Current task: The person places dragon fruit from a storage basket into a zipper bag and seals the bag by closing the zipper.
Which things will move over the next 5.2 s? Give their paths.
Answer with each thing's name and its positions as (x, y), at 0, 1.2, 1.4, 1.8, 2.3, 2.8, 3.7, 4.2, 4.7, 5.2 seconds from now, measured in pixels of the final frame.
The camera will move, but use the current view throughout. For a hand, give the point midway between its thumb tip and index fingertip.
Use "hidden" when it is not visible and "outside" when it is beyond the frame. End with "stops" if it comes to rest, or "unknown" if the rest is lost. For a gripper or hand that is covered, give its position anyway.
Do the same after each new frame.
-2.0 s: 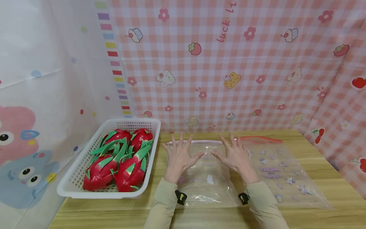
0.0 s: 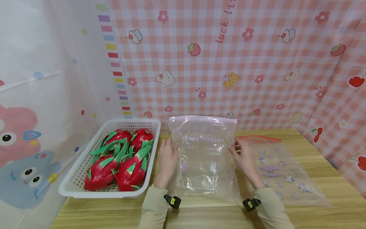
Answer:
clear bag with pink zipper: (203, 158) (213, 140) (216, 136) (208, 138) (203, 140) (201, 141) (197, 144) (198, 143) stops
left hand: (174, 138) (179, 130) (179, 127) (188, 127) (188, 130) (188, 137) (180, 154) (182, 143) (183, 142) (179, 143)
right hand: (228, 141) (239, 133) (241, 134) (232, 144) (225, 155) (212, 141) (206, 131) (205, 122) stops

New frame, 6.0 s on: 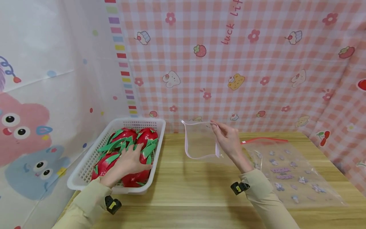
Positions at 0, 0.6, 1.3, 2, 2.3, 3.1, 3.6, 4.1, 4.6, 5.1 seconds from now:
clear bag with pink zipper: (204, 141) (203, 141) (203, 141) (204, 141) (204, 141) (205, 142) (207, 144) (209, 149) stops
red dragon fruit with green leaves: (137, 172) (138, 169) (140, 160) (149, 148) (161, 146) (177, 163) (182, 163) (185, 156) (188, 149) (191, 149)
left hand: (148, 154) (148, 161) (146, 153) (156, 142) (164, 140) (180, 149) (184, 149) (180, 140) (183, 134) (189, 133)
right hand: (210, 123) (210, 123) (210, 123) (211, 123) (210, 123) (209, 124) (207, 126) (204, 132) stops

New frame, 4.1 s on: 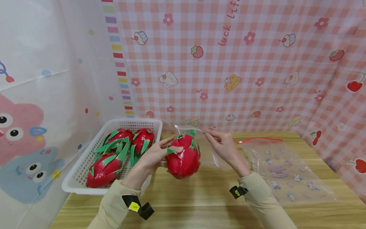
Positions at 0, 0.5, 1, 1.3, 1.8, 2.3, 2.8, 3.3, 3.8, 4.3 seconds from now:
clear bag with pink zipper: (206, 149) (206, 148) (205, 148) (206, 149) (206, 149) (207, 145) (215, 142) (214, 150) (212, 150) (206, 148)
red dragon fruit with green leaves: (183, 156) (186, 149) (189, 149) (190, 147) (191, 148) (192, 148) (194, 151) (201, 158) (201, 158) (208, 158)
left hand: (178, 140) (181, 134) (186, 134) (188, 132) (188, 132) (188, 133) (192, 139) (183, 149) (188, 155) (182, 136)
right hand: (202, 132) (199, 132) (199, 133) (198, 135) (198, 134) (197, 133) (197, 133) (206, 129) (208, 127) (218, 123)

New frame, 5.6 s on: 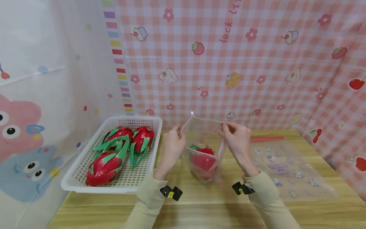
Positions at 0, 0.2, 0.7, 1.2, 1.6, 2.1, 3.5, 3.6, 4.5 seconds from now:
red dragon fruit with green leaves: (142, 139) (142, 139) (142, 139) (142, 139) (142, 139) (143, 140) (143, 139) (144, 140) (142, 132)
left hand: (182, 127) (182, 124) (182, 126) (182, 125) (169, 123) (152, 124) (152, 137) (152, 137) (149, 130)

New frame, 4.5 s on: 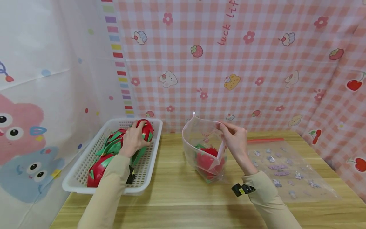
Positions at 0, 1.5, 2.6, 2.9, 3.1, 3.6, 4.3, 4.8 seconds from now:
clear bag with pink zipper: (205, 147) (205, 147) (209, 154) stops
red dragon fruit with green leaves: (142, 133) (161, 122) (195, 132) (196, 137) (197, 137) (199, 137) (196, 137) (195, 148)
left hand: (149, 131) (166, 123) (195, 131) (197, 134) (199, 134) (202, 132) (197, 124) (183, 131)

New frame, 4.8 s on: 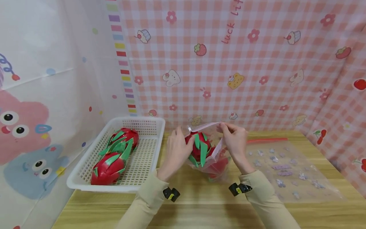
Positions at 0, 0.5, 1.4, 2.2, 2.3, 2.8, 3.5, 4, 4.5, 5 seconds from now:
clear bag with pink zipper: (212, 153) (209, 154) (203, 152) (208, 152) (208, 152) (206, 151) (208, 139) (210, 151) (212, 154) (213, 154)
red dragon fruit with green leaves: (216, 164) (216, 164) (206, 168) (212, 169) (212, 169) (211, 169) (219, 150) (219, 155) (219, 149) (222, 148)
red dragon fruit with green leaves: (198, 147) (194, 156) (196, 141) (198, 145) (198, 145) (196, 146) (198, 140) (197, 155) (200, 157) (204, 156)
left hand: (186, 130) (180, 159) (181, 132) (183, 112) (185, 111) (183, 115) (175, 116) (174, 140) (179, 155) (183, 166)
right hand: (217, 122) (213, 124) (214, 119) (217, 119) (218, 119) (225, 145) (240, 121) (242, 142) (243, 151) (249, 158)

